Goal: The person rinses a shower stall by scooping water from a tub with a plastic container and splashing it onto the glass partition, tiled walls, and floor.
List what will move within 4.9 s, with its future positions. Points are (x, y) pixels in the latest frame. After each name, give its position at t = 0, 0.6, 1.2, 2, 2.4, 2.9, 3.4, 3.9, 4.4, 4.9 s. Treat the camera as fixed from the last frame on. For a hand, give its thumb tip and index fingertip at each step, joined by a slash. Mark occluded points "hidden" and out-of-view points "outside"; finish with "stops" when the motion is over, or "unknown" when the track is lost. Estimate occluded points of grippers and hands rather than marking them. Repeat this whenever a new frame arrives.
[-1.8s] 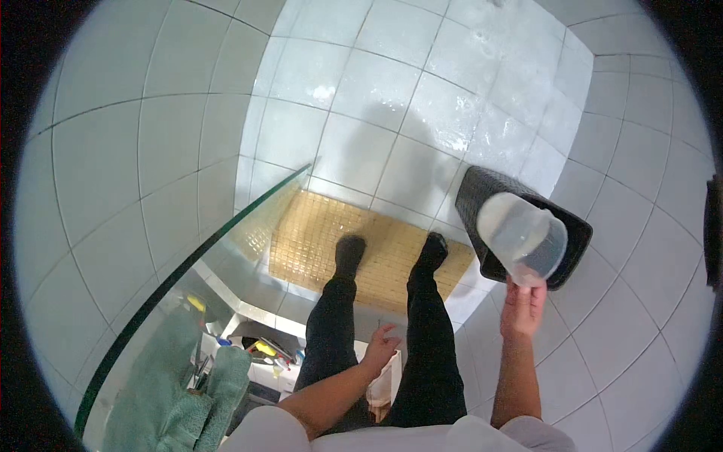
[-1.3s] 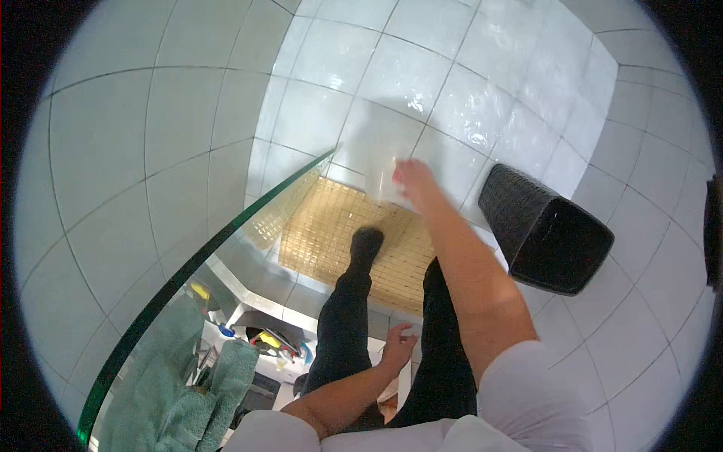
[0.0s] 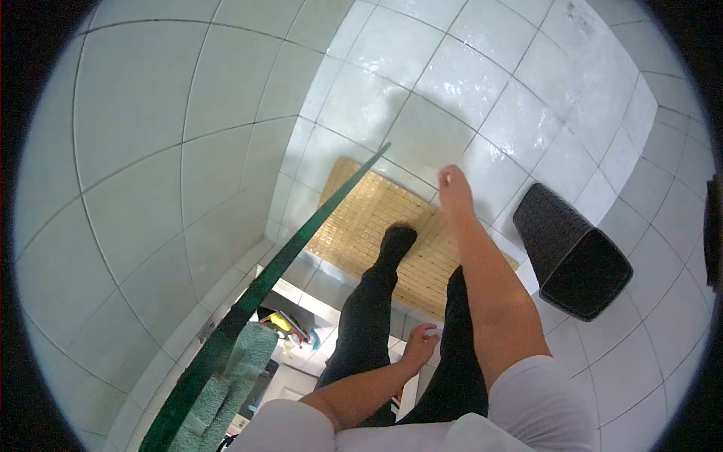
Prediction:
clear plastic measuring jug: (425, 164) (454, 194) (616, 275) (573, 246) (626, 365) (650, 420) (620, 434) (615, 423) hidden hidden
left hand: (438, 334)/(433, 326) (437, 334)/(435, 325) (442, 328)/(438, 321) (439, 329)/(436, 313) (326, 414)/(320, 390) outside outside (229, 394)/(232, 380) (266, 410)/(263, 399) (261, 404)/(255, 388)
right hand: (443, 175)/(445, 174) (462, 170)/(464, 180) (636, 296)/(632, 295) (578, 265)/(576, 270) (621, 387)/(618, 389) (642, 433)/(639, 432) (609, 450)/(605, 448) (626, 427)/(621, 423) unknown

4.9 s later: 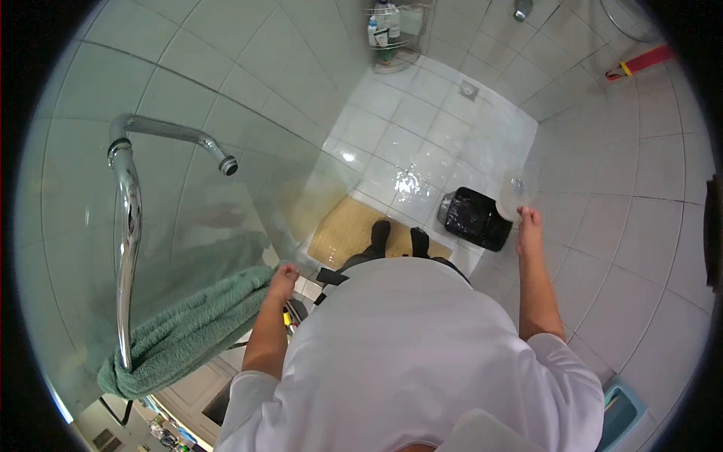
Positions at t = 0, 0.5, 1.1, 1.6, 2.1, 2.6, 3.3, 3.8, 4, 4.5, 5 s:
clear plastic measuring jug: (515, 195) (511, 233) (459, 84) (437, 154) (384, 116) (462, 133) (483, 215) (476, 218) (476, 212) (462, 219) (512, 207)
left hand: (296, 269)/(292, 266) (299, 259)/(294, 255) (298, 298)/(295, 294) (297, 284)/(294, 279) (292, 305)/(289, 300) (298, 284)/(295, 278) (304, 269)/(302, 263) (301, 278)/(299, 270) (313, 268)/(310, 262) (340, 257)/(338, 249) (351, 245)/(351, 237)
right hand: (526, 204)/(522, 205) (518, 238)/(516, 239) (457, 93)/(455, 95) (437, 163)/(436, 169) (400, 93)/(398, 95) (457, 149)/(457, 150) (491, 217)/(490, 223) (482, 216)/(484, 219) (477, 215)/(478, 215) (461, 219)/(462, 219) (527, 209)/(522, 211)

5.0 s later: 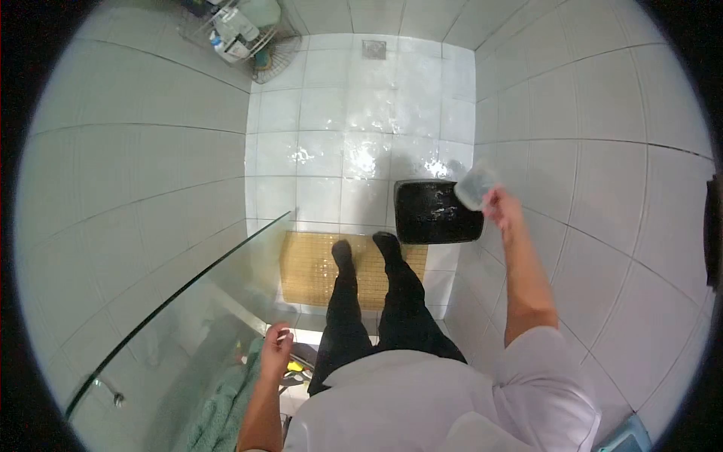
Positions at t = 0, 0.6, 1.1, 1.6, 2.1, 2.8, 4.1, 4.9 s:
clear plastic measuring jug: (476, 189) (554, 184) (514, 235) (516, 215) (511, 215) (430, 232) (353, 251) (301, 235)
left hand: (290, 334)/(287, 324) (263, 353)/(258, 343) (300, 424)/(302, 417) (304, 428)/(304, 420) (315, 439)/(314, 429) (255, 402)/(255, 391) (274, 368)/(269, 359) (190, 281)/(188, 276)
right hand: (497, 185)/(491, 189) (571, 203)/(563, 200) (527, 245)/(521, 247) (530, 226)/(523, 226) (528, 222)/(521, 226) (453, 237)/(449, 232) (376, 257)/(378, 258) (310, 228)/(317, 234)

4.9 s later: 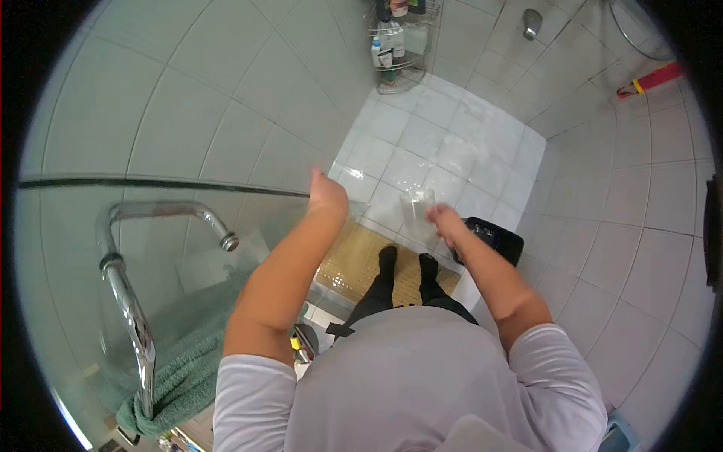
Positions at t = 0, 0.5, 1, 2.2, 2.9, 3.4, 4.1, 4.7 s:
clear plastic measuring jug: (418, 210) (419, 131) (398, 224) (499, 214) (499, 223) (519, 194) (505, 288) (545, 193)
left hand: (335, 195)/(329, 192) (337, 201)/(332, 201) (340, 200)/(334, 201) (339, 198)/(334, 198) (365, 201)/(364, 193) (404, 238)/(402, 227) (384, 242)/(380, 232) (397, 214)/(395, 201)
right hand: (428, 208)/(429, 215) (421, 155)/(423, 156) (402, 219)/(403, 222) (511, 201)/(510, 208) (513, 224)/(508, 229) (533, 183)/(532, 188) (514, 281)/(512, 286) (552, 200)/(550, 205)

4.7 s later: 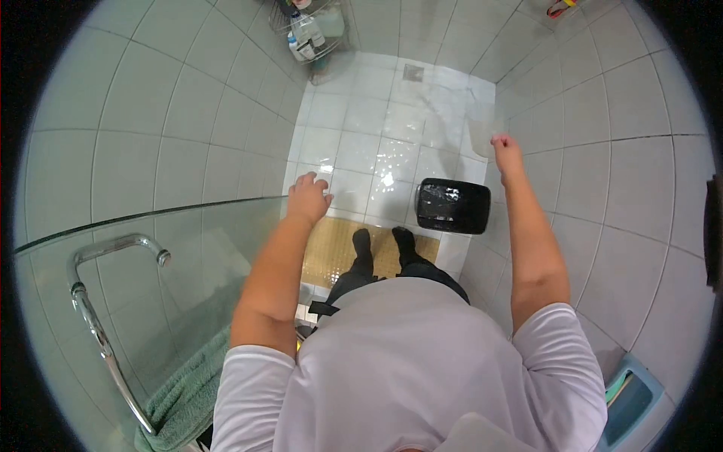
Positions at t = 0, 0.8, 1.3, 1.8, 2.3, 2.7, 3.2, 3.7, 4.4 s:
clear plastic measuring jug: (485, 131) (450, 198) (441, 208) (463, 217) (494, 117) (499, 114) (469, 184) (470, 144) (495, 134)
left hand: (327, 195)/(323, 183) (428, 213)/(427, 190) (426, 209)/(431, 197) (430, 198)/(427, 180) (424, 190)/(421, 182) stops
right hand: (493, 136)/(494, 142) (452, 201)/(453, 203) (437, 207)/(438, 206) (473, 226)/(473, 228) (508, 120)/(506, 123) (515, 130)/(511, 131) (481, 196)/(479, 198) (484, 141)/(483, 146) (509, 137)/(507, 138)

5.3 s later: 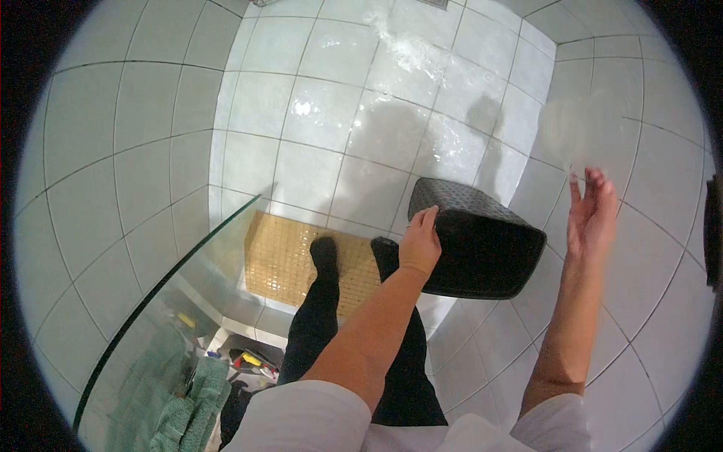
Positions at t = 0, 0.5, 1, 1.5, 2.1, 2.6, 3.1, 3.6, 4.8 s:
clear plastic measuring jug: (578, 132) (554, 209) (557, 200) (522, 178) (482, 153) (474, 161) (471, 163) stops
right hand: (610, 182)/(601, 177) (573, 241)/(568, 239) (577, 230)/(570, 228) (537, 208)/(535, 210) (486, 184)/(492, 184) (481, 185)/(488, 183) stops

